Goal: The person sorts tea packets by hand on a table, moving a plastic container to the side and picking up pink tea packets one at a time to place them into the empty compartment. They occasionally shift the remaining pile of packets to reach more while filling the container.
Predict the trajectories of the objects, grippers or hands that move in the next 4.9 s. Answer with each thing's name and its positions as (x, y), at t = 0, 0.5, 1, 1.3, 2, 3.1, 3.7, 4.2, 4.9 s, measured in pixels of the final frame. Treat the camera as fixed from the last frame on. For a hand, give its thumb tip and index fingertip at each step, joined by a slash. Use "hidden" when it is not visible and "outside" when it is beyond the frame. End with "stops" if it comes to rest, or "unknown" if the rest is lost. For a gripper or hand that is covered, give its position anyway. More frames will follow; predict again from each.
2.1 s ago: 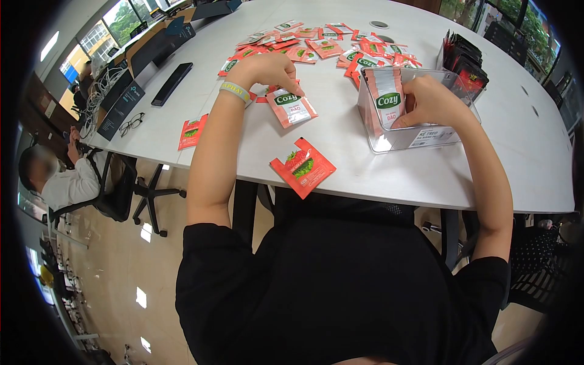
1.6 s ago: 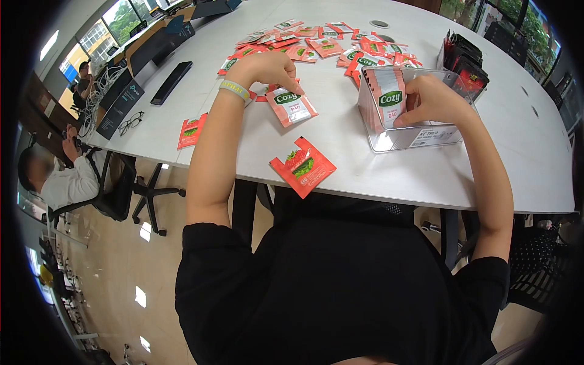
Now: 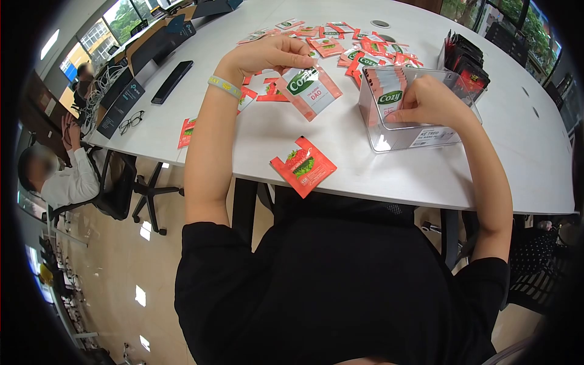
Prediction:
pink Cozy tea packet: (308, 90) (309, 92) (308, 94) (308, 93) (382, 82) (390, 106) (390, 106) (389, 106) (387, 99)
pink Cozy tea packet: (303, 54) (303, 54) (303, 54) (303, 54) (303, 54) (303, 54) (305, 55) (305, 35) (400, 66)
left hand: (315, 63)/(300, 71) (315, 66)/(300, 73) (312, 69)/(298, 75) (314, 67)/(298, 74) (373, 55)/(368, 62) (303, 17)/(304, 34) (305, 62)/(299, 47) (298, 37)/(293, 38) (377, 76)/(381, 66)
right hand: (391, 119)/(410, 117) (393, 122)/(403, 121) (394, 124)/(376, 110) (395, 117)/(383, 118) (401, 81)/(388, 56) (396, 120)/(418, 114) (392, 124)/(415, 117) (386, 111)/(421, 107) (403, 77)/(411, 35)

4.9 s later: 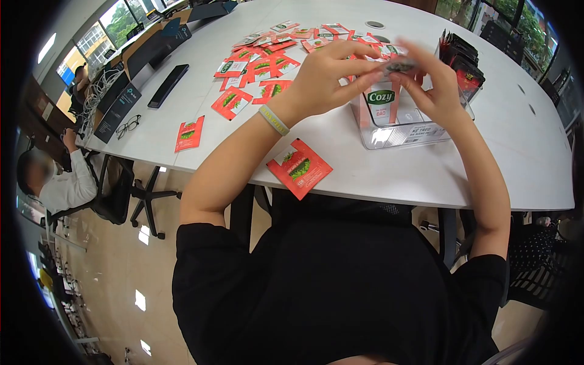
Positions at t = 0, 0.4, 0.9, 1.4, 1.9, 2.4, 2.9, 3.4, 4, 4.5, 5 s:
pink Cozy tea packet: (394, 67) (412, 56) (392, 116) (387, 118) (382, 113) (378, 108) stops
left hand: (371, 77)/(375, 67) (353, 57)/(357, 49) (346, 55)/(346, 51) (345, 57)/(343, 55) (353, 71)/(350, 71) (357, 71)/(343, 76) (372, 73)/(363, 70) (376, 82)/(369, 71) (377, 83)/(384, 73) (378, 90)/(386, 77) (381, 86)/(391, 76)
right hand: (397, 77)/(404, 36) (412, 65)/(409, 52) (405, 120)/(416, 111) (397, 125)/(402, 122) (392, 120)/(400, 115) (390, 108)/(398, 105) (388, 114)/(400, 107) (385, 114)/(400, 117) (381, 118)/(395, 124) (385, 123)/(395, 122) (385, 126)/(396, 123)

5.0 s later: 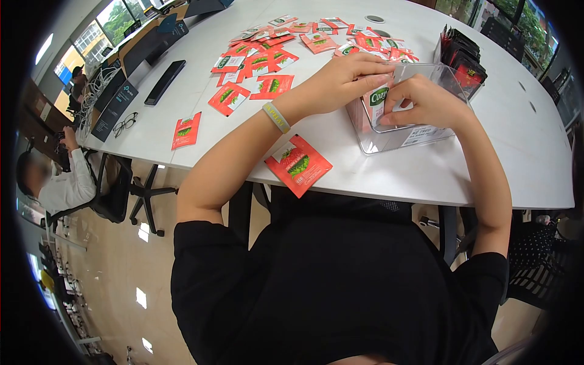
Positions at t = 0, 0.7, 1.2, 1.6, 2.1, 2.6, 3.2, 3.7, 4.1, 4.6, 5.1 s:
pink Cozy tea packet: hidden hidden hidden (308, 50) (368, 28) (394, 99) (380, 111) (383, 116) stops
pile of red and pink tea packets: (262, 47) (262, 47) (262, 47) (262, 47) (262, 47) (262, 47) (262, 47) (262, 47) (262, 47) (262, 48) (271, 31)
left hand: (382, 81)/(392, 71) (353, 56)/(354, 41) (330, 66)/(321, 51) (315, 59)/(306, 48) (357, 31)/(351, 28) (318, 15)/(338, 33) (301, 18)/(306, 35) (277, 31)/(273, 37) (250, 56)/(236, 56) (256, 52)/(240, 56) (264, 23)/(248, 20)
right hand: (387, 122)/(397, 119) (389, 120)/(411, 121) (403, 111)/(422, 116) (409, 74)/(440, 84) (403, 52)/(403, 42) (405, 92)/(403, 87) (391, 107)/(402, 84) (391, 95)/(413, 78) (392, 75)/(412, 73) (389, 78)/(405, 70) (391, 72)/(403, 59)

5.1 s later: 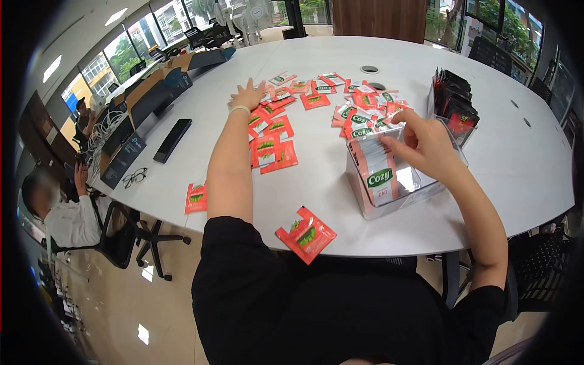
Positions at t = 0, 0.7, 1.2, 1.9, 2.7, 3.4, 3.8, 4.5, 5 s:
pink Cozy tea packet: hidden hidden hidden (308, 118) (308, 117) (307, 105) (374, 116) (395, 164) (383, 191)
pile of red and pink tea packets: (274, 100) (327, 106) (312, 134) (304, 160) stops
left hand: (265, 83)/(249, 78) (341, 97)/(334, 86) (331, 121)/(330, 99) (306, 124)/(305, 113) (299, 112)/(296, 109) (304, 111)/(293, 110) (355, 118)/(366, 111) (302, 107)/(295, 100) (302, 123)/(292, 110)
right hand: (387, 142)/(398, 126) (395, 136)/(403, 115) (405, 125)/(412, 106) (397, 144)/(399, 121) (399, 140)/(404, 123) (398, 144)/(400, 124) (402, 128)/(402, 105) (411, 144)/(411, 141) (388, 178)/(405, 173)

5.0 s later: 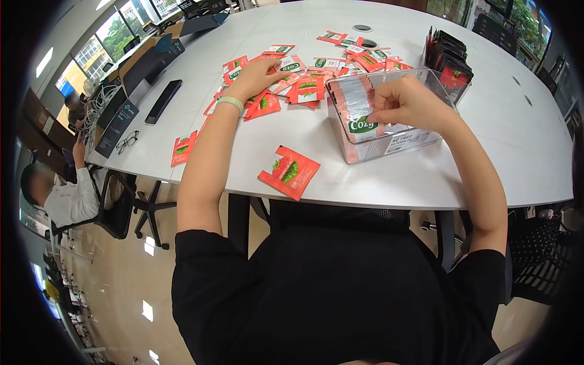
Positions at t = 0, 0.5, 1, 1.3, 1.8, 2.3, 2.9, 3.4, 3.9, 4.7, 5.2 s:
pink Cozy tea packet: (291, 66) (290, 64) (291, 61) (281, 54) (359, 85) (370, 74) (362, 129) (363, 129) (363, 130) hidden hidden
pink Cozy tea packet: hidden hidden (283, 80) (283, 80) (283, 80) (283, 80) (284, 80) (281, 77) (299, 25) (373, 125) (367, 127)
left hand: (287, 74)/(279, 63) (284, 69)/(281, 63) (279, 65)/(284, 61) (272, 47)/(278, 44) (332, 75)/(343, 83) (293, 41)/(292, 36) (292, 83)/(275, 73) (288, 80)/(275, 69) (288, 35)/(297, 23) (313, 51)/(329, 41) (313, 71)/(308, 59)
right hand: (372, 121)/(390, 118) (370, 121)/(392, 110) (366, 120)/(389, 109) (363, 100)/(393, 93) (364, 89)/(361, 58) (387, 81)/(396, 82) (378, 130)/(395, 130) (374, 131)/(393, 131) (386, 74)/(390, 86) (380, 127)/(387, 121) (379, 122)/(383, 112)

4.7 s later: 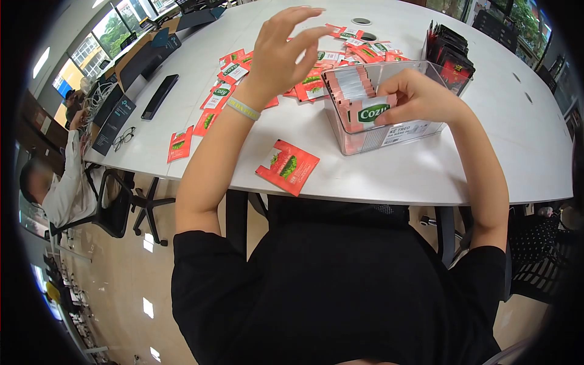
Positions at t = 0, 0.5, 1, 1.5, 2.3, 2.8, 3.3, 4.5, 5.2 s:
pink Cozy tea packet: (374, 118) (368, 120) (368, 123) (363, 124) (361, 124) (361, 124) (362, 124) (365, 125) hidden
pink Cozy tea packet: (326, 57) (326, 57) (326, 57) (328, 58) (308, 60) (312, 63) (309, 48) (379, 58) (374, 121)
left hand: (312, 43)/(329, 32) (312, 64)/(307, 52) (322, 62)/(322, 59) (324, 64)/(321, 61) (303, 68)/(284, 65) (310, 70)/(295, 57) (306, 53)/(294, 50) (358, 77)/(368, 58) (328, 59)/(336, 38)
right hand: (381, 120)/(388, 114) (380, 115)/(385, 106) (378, 113)/(402, 111) (375, 117)/(395, 117) (374, 117)/(394, 117) (373, 117)/(394, 117) (374, 117)/(394, 116) (385, 67)/(381, 55) (389, 122)/(397, 120)

